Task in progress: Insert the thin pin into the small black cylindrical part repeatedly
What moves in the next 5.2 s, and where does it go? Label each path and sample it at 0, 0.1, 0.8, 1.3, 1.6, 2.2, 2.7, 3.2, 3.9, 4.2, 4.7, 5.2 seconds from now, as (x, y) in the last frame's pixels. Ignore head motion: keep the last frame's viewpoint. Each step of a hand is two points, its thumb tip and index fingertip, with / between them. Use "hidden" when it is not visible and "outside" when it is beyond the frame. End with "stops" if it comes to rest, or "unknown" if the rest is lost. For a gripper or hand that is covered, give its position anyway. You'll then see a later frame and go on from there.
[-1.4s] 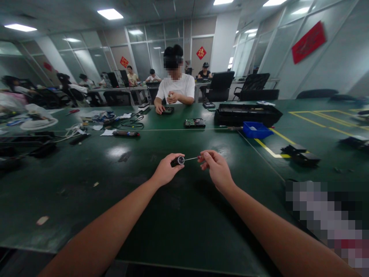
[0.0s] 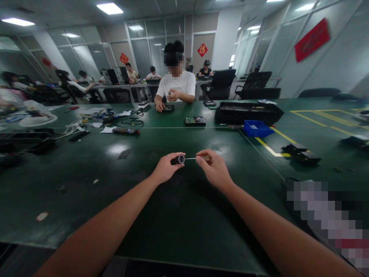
right hand: (197, 156)/(196, 158) (200, 152)/(196, 158) (204, 149)/(201, 152) (209, 147)/(205, 152) (206, 149)/(203, 152) (201, 152)/(200, 158) (200, 155)/(199, 152) (200, 154)/(199, 155) (199, 154)/(198, 154) (199, 154)/(197, 156) (200, 152)/(197, 157) (208, 147)/(204, 152)

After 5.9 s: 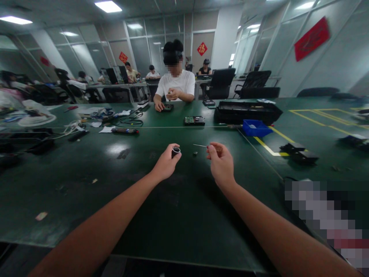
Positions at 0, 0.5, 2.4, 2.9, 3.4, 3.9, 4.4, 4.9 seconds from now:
small black cylindrical part: (175, 152) (190, 153) hidden hidden hidden (126, 145) (171, 156) (177, 161)
thin metal pin tool with red handle: (204, 146) (205, 145) (201, 148) (201, 149) (201, 149) (201, 148) (200, 150) (195, 153)
left hand: (180, 154)/(180, 147) (193, 153)/(195, 153) unknown
right hand: (210, 146)/(209, 144) (212, 146)/(210, 144) (207, 149)/(205, 147) (207, 148)/(205, 147) (207, 149)/(204, 147) (207, 148)/(205, 147) (205, 150)/(203, 148) (201, 151)/(200, 151)

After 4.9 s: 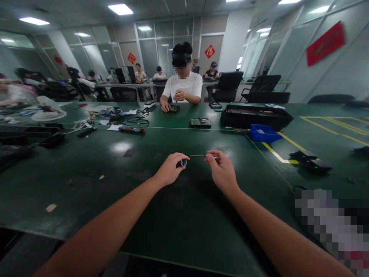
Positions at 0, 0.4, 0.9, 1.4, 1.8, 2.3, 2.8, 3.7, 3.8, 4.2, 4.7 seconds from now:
thin metal pin tool with red handle: (202, 155) (199, 159) (199, 160) (197, 162) (198, 161) (198, 162) (201, 158) (200, 161) stops
right hand: (208, 154)/(206, 153) (207, 155)/(205, 155) (203, 156)/(204, 160) (200, 159)/(207, 169) (200, 161)/(201, 161) (203, 158)/(201, 156) (210, 151)/(205, 155) (204, 153)/(204, 163) (204, 153)/(205, 165) (205, 155)/(200, 160) (206, 156)/(202, 154)

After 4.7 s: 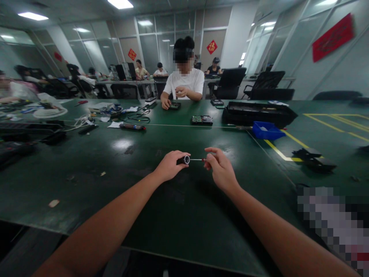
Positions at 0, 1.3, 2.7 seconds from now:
small black cylindrical part: (184, 160) (186, 160) (196, 160)
thin metal pin tool with red handle: (201, 160) (205, 157) (214, 147)
left hand: (188, 165)/(191, 156) (188, 164)/(192, 155) (202, 164)/(203, 160)
right hand: (208, 154)/(204, 151) (218, 147)/(214, 152) (221, 146)/(218, 145)

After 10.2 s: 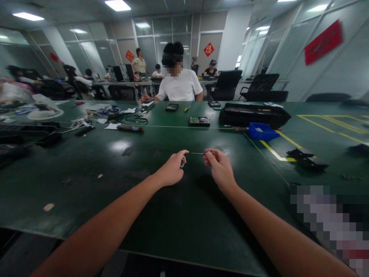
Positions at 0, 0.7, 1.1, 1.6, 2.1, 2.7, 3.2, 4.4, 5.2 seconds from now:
right hand: (207, 151)/(205, 151) (209, 151)/(206, 153) (205, 152)/(203, 155) (200, 156)/(203, 160) (202, 155)/(199, 155) (209, 150)/(205, 153) (212, 150)/(209, 153) (203, 152)/(204, 158) (208, 153)/(205, 153)

